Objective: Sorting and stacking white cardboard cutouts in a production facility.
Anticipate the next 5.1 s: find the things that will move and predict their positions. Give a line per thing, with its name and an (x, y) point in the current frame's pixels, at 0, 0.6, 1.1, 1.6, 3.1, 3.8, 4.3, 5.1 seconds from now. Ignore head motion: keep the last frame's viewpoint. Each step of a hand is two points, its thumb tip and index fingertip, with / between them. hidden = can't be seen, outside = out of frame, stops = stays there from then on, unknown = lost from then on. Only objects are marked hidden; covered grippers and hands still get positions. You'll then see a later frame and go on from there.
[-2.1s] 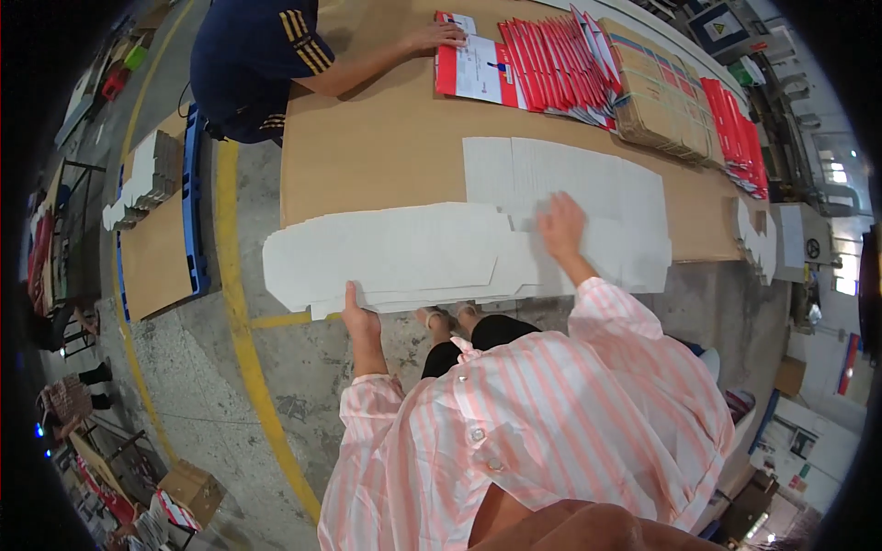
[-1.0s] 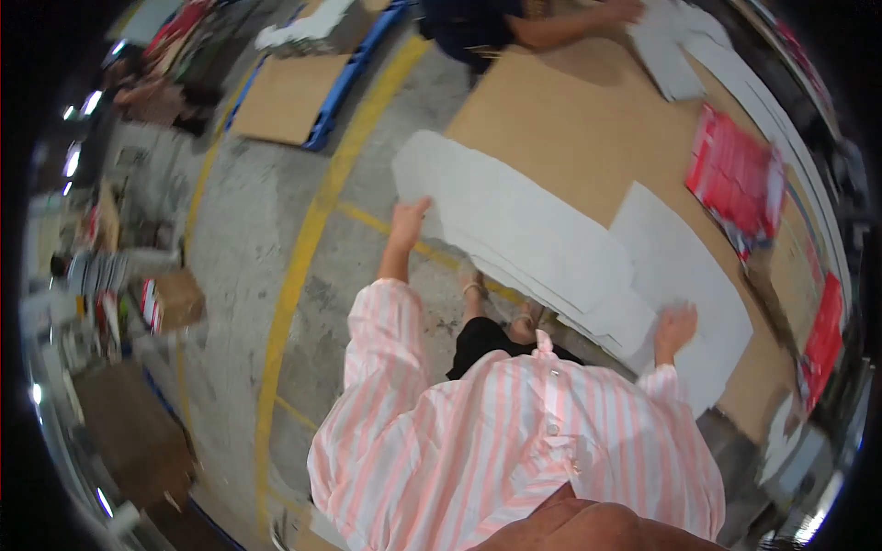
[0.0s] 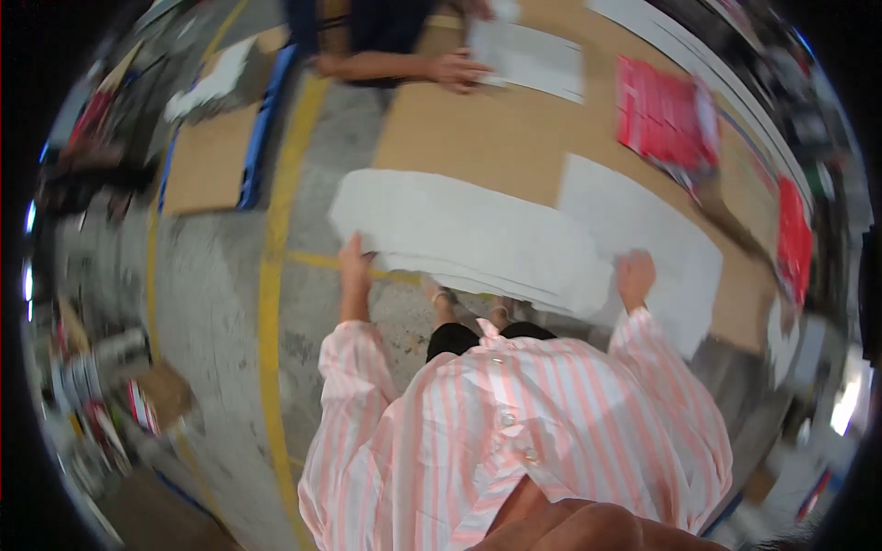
stack of white cardboard cutouts: (524, 248) (452, 239) (445, 239) (480, 242) (546, 256) (552, 259) stops
left hand: (367, 239)/(366, 233) (371, 235)/(382, 229) (371, 235)/(385, 238) (374, 238)/(369, 232) (485, 260)/(479, 256) (463, 252)/(465, 248) (474, 254)/(462, 250) (463, 250)/(455, 246)
right hand: (619, 259)/(632, 248) (379, 166)/(381, 163) (386, 175)/(398, 175) (495, 170)/(499, 169) (649, 273)/(661, 262) stops

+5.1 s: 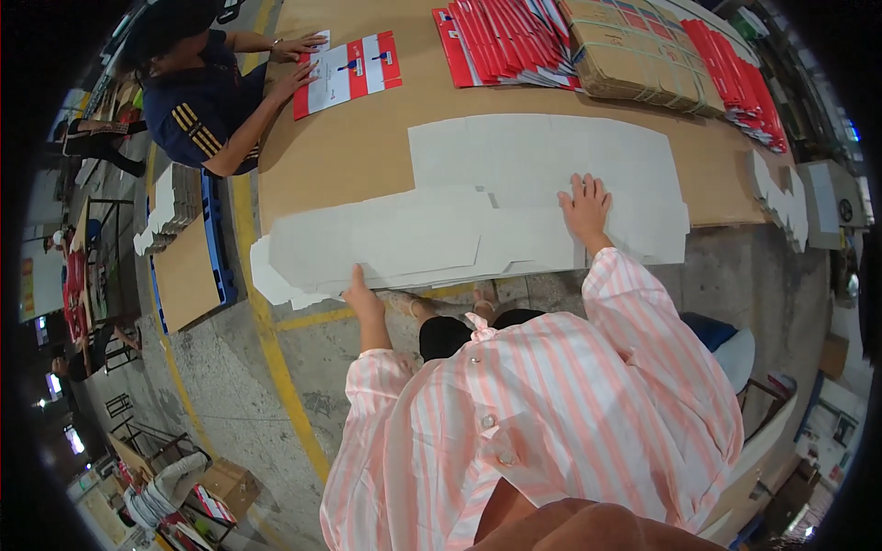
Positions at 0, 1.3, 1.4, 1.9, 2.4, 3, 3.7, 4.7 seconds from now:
stack of white cardboard cutouts: (448, 230) (450, 225) (445, 230) (421, 239) (416, 235) (441, 229) (446, 230) (423, 232)
left hand: (357, 266)/(355, 266) (363, 260)/(362, 265) (363, 272)/(358, 274) (296, 290)/(297, 287) (284, 268)/(282, 268) (312, 269)/(308, 266) (309, 272)/(312, 276) (313, 275)/(315, 269)
right hand: (563, 197)/(577, 178) (573, 196)/(586, 178) (567, 195)/(580, 176) (583, 198)/(600, 181) (571, 206)/(591, 190) (557, 208)/(576, 189) stops

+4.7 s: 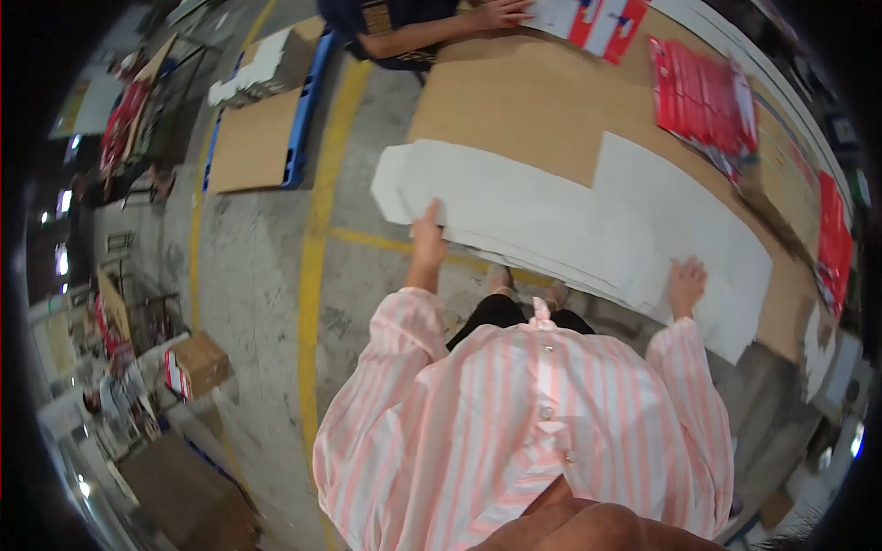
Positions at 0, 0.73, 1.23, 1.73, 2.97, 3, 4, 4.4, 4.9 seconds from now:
stack of white cardboard cutouts: (558, 225) (585, 236) (591, 239) (589, 237) (600, 246) (605, 244) (588, 231) (602, 243) (598, 244)
left hand: (431, 210)/(430, 204) (440, 208)/(442, 204) (441, 209)/(441, 207) (446, 221)/(466, 209) (513, 236)/(509, 236) (512, 237)/(508, 238) (508, 232)/(514, 223) (503, 231)/(508, 231) (504, 232)/(506, 229)

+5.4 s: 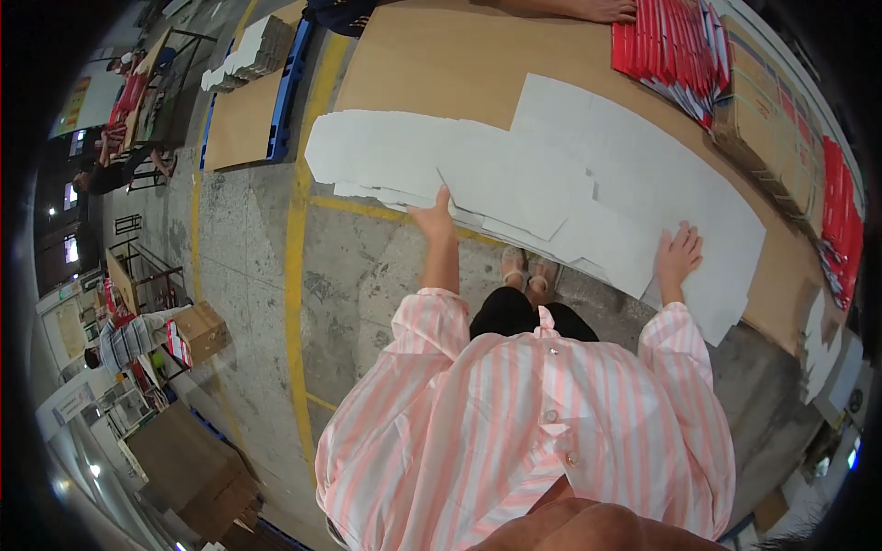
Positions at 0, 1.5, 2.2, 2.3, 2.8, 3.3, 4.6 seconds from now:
stack of white cardboard cutouts: (531, 189) (549, 200) (554, 201) (546, 202) (550, 201) (535, 195) (661, 212)
left hand: (446, 188)/(423, 190) (453, 187)/(453, 186) (451, 187)/(453, 185) (447, 190)/(449, 186) (443, 191)/(448, 183) (443, 197)/(440, 189) (698, 281)/(708, 256)

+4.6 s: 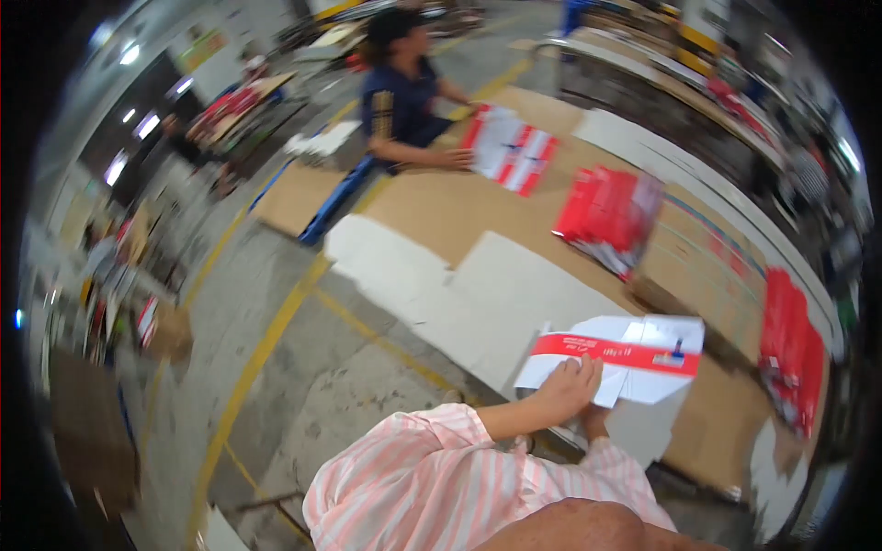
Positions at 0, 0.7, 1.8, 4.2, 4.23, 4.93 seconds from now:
stack of white cardboard cutouts: (565, 344) (509, 332) (577, 348) (590, 382) (588, 377) (521, 354)
left hand: (581, 387)/(589, 363) (460, 327)/(465, 320) (565, 383)/(578, 358) (576, 410)/(597, 387) (569, 407)/(589, 382) (467, 338)/(463, 335)
right hand: (588, 382)/(608, 370) (586, 387)/(610, 375) (597, 392)/(616, 380) (607, 405)/(624, 394) (607, 405)/(626, 393) (618, 412)/(641, 399)

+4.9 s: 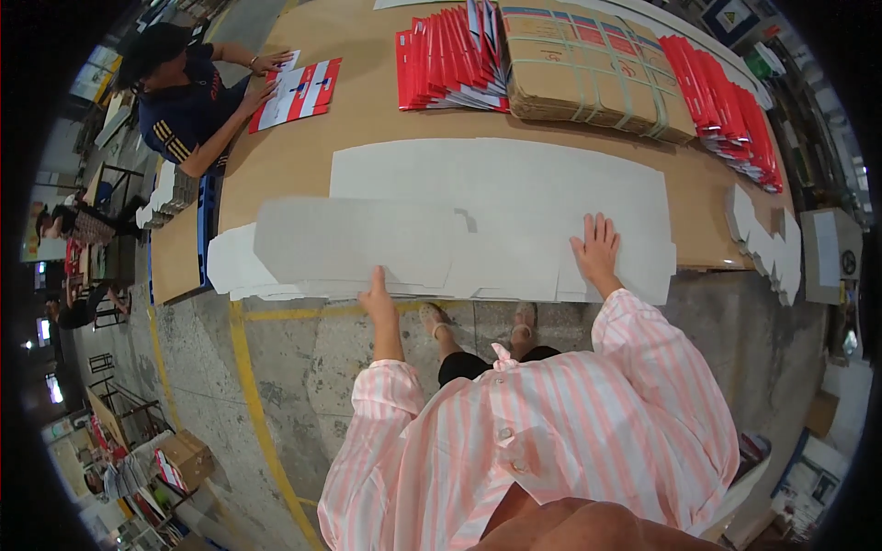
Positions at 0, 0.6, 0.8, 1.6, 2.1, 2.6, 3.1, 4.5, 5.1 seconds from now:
stack of white cardboard cutouts: (441, 245) (428, 233) (408, 232) (417, 236) (421, 235) (444, 238) (556, 240) (445, 228) (443, 235)
left hand: (379, 268)/(375, 266) (375, 274)/(375, 276) (338, 275)/(349, 262) (322, 272)/(331, 265) (338, 278)/(360, 257) (410, 261)/(400, 258) (562, 281)/(562, 253) (385, 268)/(390, 262) (386, 269)/(397, 261)

